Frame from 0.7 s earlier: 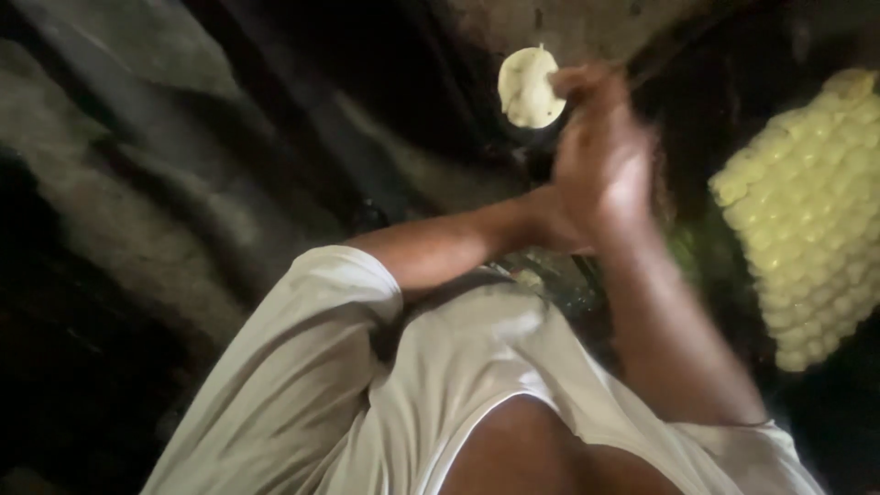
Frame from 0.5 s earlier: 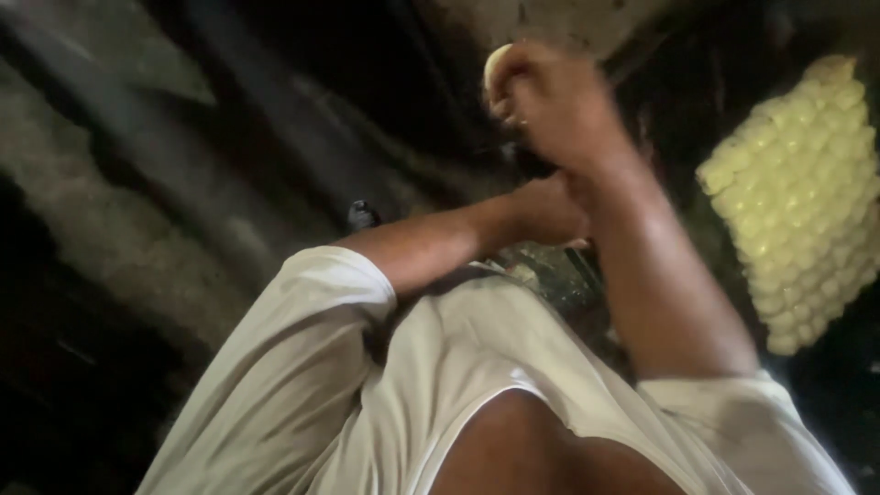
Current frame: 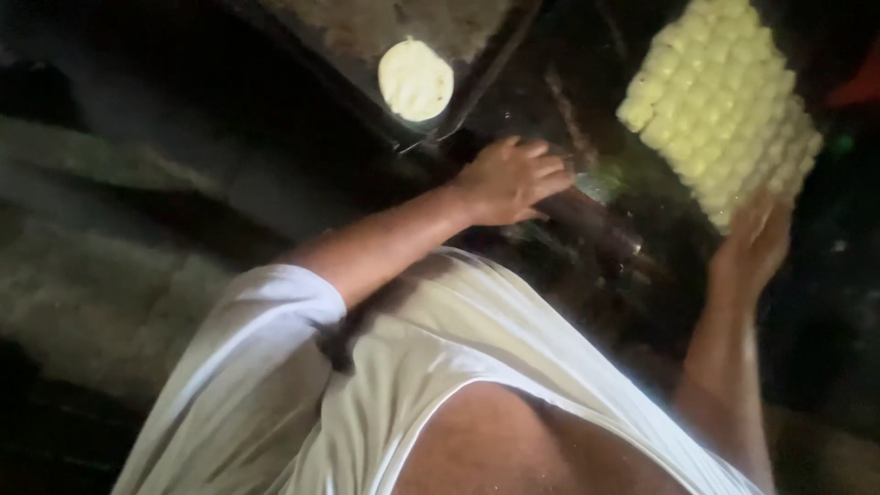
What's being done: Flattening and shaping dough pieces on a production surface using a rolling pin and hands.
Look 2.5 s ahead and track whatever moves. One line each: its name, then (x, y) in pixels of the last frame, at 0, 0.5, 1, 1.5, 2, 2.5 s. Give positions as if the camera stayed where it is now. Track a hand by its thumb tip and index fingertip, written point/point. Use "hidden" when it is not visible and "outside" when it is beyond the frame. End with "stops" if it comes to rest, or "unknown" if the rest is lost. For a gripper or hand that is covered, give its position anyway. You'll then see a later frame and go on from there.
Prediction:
dark wooden rolling pin: (561, 203) (752, 166) (663, 132) (668, 133) (669, 134) (643, 122)
left hand: (539, 223)/(572, 182) (704, 199)/(701, 129) (598, 170)/(594, 107) (619, 163)/(623, 100) (616, 166)/(623, 96) (616, 157)/(599, 97)
right hand: (762, 205)/(781, 181) (493, 228)/(491, 198) (652, 291)/(685, 272) (611, 276)/(647, 251) (573, 248)/(593, 211) (542, 211)/(543, 165)

